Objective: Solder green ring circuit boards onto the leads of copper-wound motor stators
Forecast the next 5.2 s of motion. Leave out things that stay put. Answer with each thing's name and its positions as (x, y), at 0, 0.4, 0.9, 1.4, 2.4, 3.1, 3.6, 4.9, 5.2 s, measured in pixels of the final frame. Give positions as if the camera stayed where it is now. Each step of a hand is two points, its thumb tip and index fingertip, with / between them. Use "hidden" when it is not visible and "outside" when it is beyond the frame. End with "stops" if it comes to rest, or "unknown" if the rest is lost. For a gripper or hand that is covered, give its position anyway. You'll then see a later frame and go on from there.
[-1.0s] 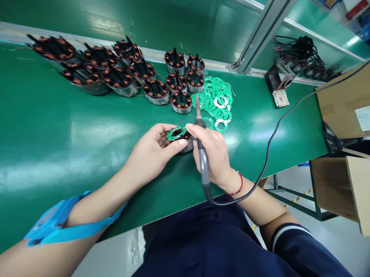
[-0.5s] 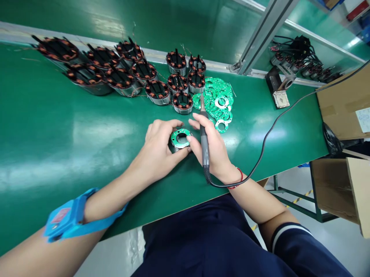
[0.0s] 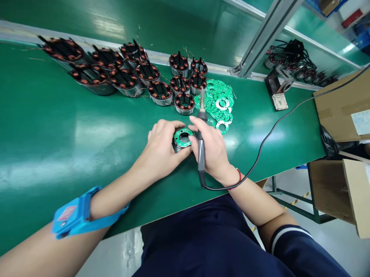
grey soldering iron: (201, 140) (204, 131) (203, 134) (224, 139) (206, 146) (202, 145) (202, 146) (261, 104) (267, 102)
copper-wound motor stator: (183, 142) (186, 142) (190, 144) (190, 145) (189, 142) (185, 142) (187, 142) hidden hidden
green ring circuit board: (183, 138) (188, 138) (191, 143) (189, 146) (189, 140) (185, 140) (187, 140) hidden hidden
left hand: (190, 144)/(186, 129) (191, 146)/(190, 131) (192, 150)/(195, 137) (192, 150)/(197, 135) (177, 137)/(183, 139) (181, 133)/(175, 139) (174, 142)/(178, 136) unknown
right hand: (191, 135)/(186, 117) (195, 128)/(184, 110) (199, 135)/(183, 128) (205, 140)/(200, 120) (185, 149)/(191, 127) (185, 146)/(186, 129) (186, 146)/(188, 128) (259, 97)/(257, 87) (269, 96)/(269, 87)

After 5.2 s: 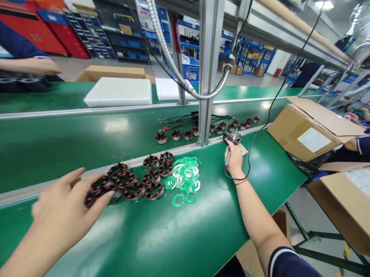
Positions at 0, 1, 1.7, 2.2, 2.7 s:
copper-wound motor stator: (161, 138) (163, 144) (173, 142) (141, 151) (136, 164)
left hand: (108, 189)/(109, 170) (167, 138)/(163, 130) (180, 142)/(177, 138) (155, 147)/(152, 143) (132, 172)/(138, 161)
right hand: (228, 150)/(226, 143) (223, 155)/(220, 148) (224, 156)/(222, 149) stops

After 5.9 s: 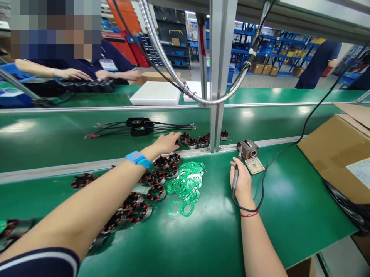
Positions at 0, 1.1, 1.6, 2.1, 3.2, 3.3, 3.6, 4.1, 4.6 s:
grey soldering iron: (236, 174) (233, 172) (234, 172) (235, 171) (235, 173) (237, 173) (237, 172) (208, 198) (183, 210)
copper-wound motor stator: (139, 212) (139, 212) (139, 212) (139, 212) (139, 212) (139, 212) (139, 212) (133, 225) (146, 237)
bunch of copper-wound stators: (188, 141) (191, 142) (166, 144) (126, 172) hidden hidden hidden hidden hidden
copper-wound motor stator: (203, 142) (201, 140) (184, 146) (184, 146) (172, 144) hidden hidden hidden hidden
copper-wound motor stator: (224, 135) (224, 135) (224, 135) (224, 135) (184, 140) (163, 149) (136, 171) (132, 172) (132, 172)
right hand: (234, 167)/(232, 159) (231, 168)/(229, 159) (232, 168)/(230, 159) (233, 168)/(230, 158) (233, 167)/(231, 158) (234, 166)/(232, 158) (233, 166)/(232, 157) (199, 199)/(199, 188) (177, 216)/(169, 201)

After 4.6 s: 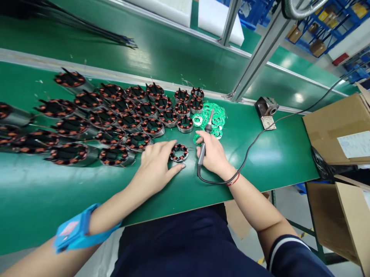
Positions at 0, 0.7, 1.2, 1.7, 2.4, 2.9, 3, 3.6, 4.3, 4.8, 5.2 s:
grey soldering iron: (204, 144) (216, 151) (228, 154) (228, 154) (223, 153) (215, 147) (220, 148) (210, 155) (214, 149) (214, 151) (213, 144)
copper-wound motor stator: (179, 153) (185, 155) (182, 146) (182, 147) (182, 148) (186, 152) (190, 153) (195, 153) (202, 148) (199, 150) (199, 152)
green ring circuit board: (198, 139) (198, 139) (198, 139) (198, 139) (198, 139) (203, 140) (202, 139) (205, 157) (204, 146) (201, 148) (204, 147)
left hand: (181, 161)/(175, 143) (188, 158)/(193, 144) (187, 151)/(184, 138) (188, 150)/(184, 139) (188, 150)/(186, 140) (192, 156)/(189, 142) (194, 159)/(193, 144) (181, 151)/(192, 149) (194, 150)/(199, 143) (195, 155)/(202, 139) (199, 157)/(200, 144)
right hand: (198, 148)/(191, 134) (207, 147)/(202, 136) (215, 149)/(214, 147) (216, 152)/(214, 148) (212, 150)/(210, 137) (202, 142)/(205, 133) (204, 139)/(207, 130) (197, 164)/(202, 142) (199, 151)/(200, 133) (198, 155)/(206, 136) (205, 153)/(201, 134)

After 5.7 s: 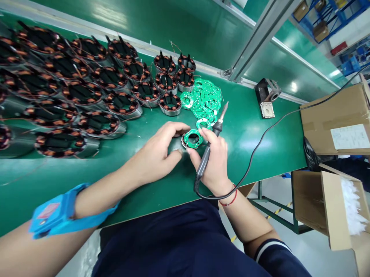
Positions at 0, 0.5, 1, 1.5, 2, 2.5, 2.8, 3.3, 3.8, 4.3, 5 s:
grey soldering iron: (209, 148) (211, 146) (210, 147) (212, 141) (204, 136) (201, 144) (219, 149) (227, 155) (199, 140) (211, 136) (205, 154)
copper-wound motor stator: (188, 141) (188, 144) (188, 144) (187, 141) (187, 139) (187, 140) (187, 139) (187, 139) (187, 139) (196, 137) (187, 142)
left hand: (187, 146)/(192, 130) (193, 148)/(198, 140) (193, 146)/(198, 140) (190, 147)/(192, 123) (182, 134)/(178, 138) (182, 132)/(176, 134) (179, 130)/(175, 132) (180, 128)/(176, 130) (178, 128)/(174, 131) (177, 140)/(175, 144) (179, 134)/(177, 139)
right hand: (193, 147)/(197, 128) (199, 146)/(204, 125) (197, 148)/(198, 130) (195, 146)/(196, 124) (181, 145)/(183, 123) (189, 144)/(179, 129) (206, 144)/(204, 127) (214, 152)/(206, 144) (188, 144)/(182, 120) (189, 144)/(200, 117) (195, 146)/(187, 130)

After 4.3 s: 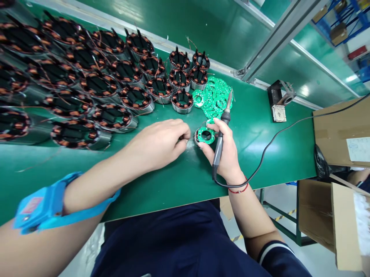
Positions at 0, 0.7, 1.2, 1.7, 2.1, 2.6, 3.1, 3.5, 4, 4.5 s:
grey soldering iron: (221, 137) (215, 156) (241, 167) (239, 166) (204, 146) (217, 141) (215, 154) (242, 166) (240, 165) (219, 144)
copper-wound motor stator: (205, 137) (196, 141) (196, 142) (196, 142) (195, 142) (200, 140) (196, 141) stops
green ring circuit board: (206, 135) (196, 139) (197, 140) (197, 140) (195, 141) (200, 138) stops
left hand: (186, 139)/(183, 143) (189, 133)/(186, 138) (183, 135)/(180, 138) (181, 135)/(179, 139) (181, 136)/(178, 138) (193, 133)/(189, 137) (189, 133)/(185, 139) (184, 135)/(181, 137) (183, 135)/(180, 136) (196, 145)/(193, 131)
right hand: (197, 143)/(211, 117) (204, 147)/(198, 130) (223, 159)/(217, 153) (221, 159)/(215, 151) (196, 148)/(189, 124) (195, 146)/(205, 119) (203, 146)/(197, 128) (223, 157)/(216, 146) (222, 156)/(220, 140) (198, 143)/(211, 118)

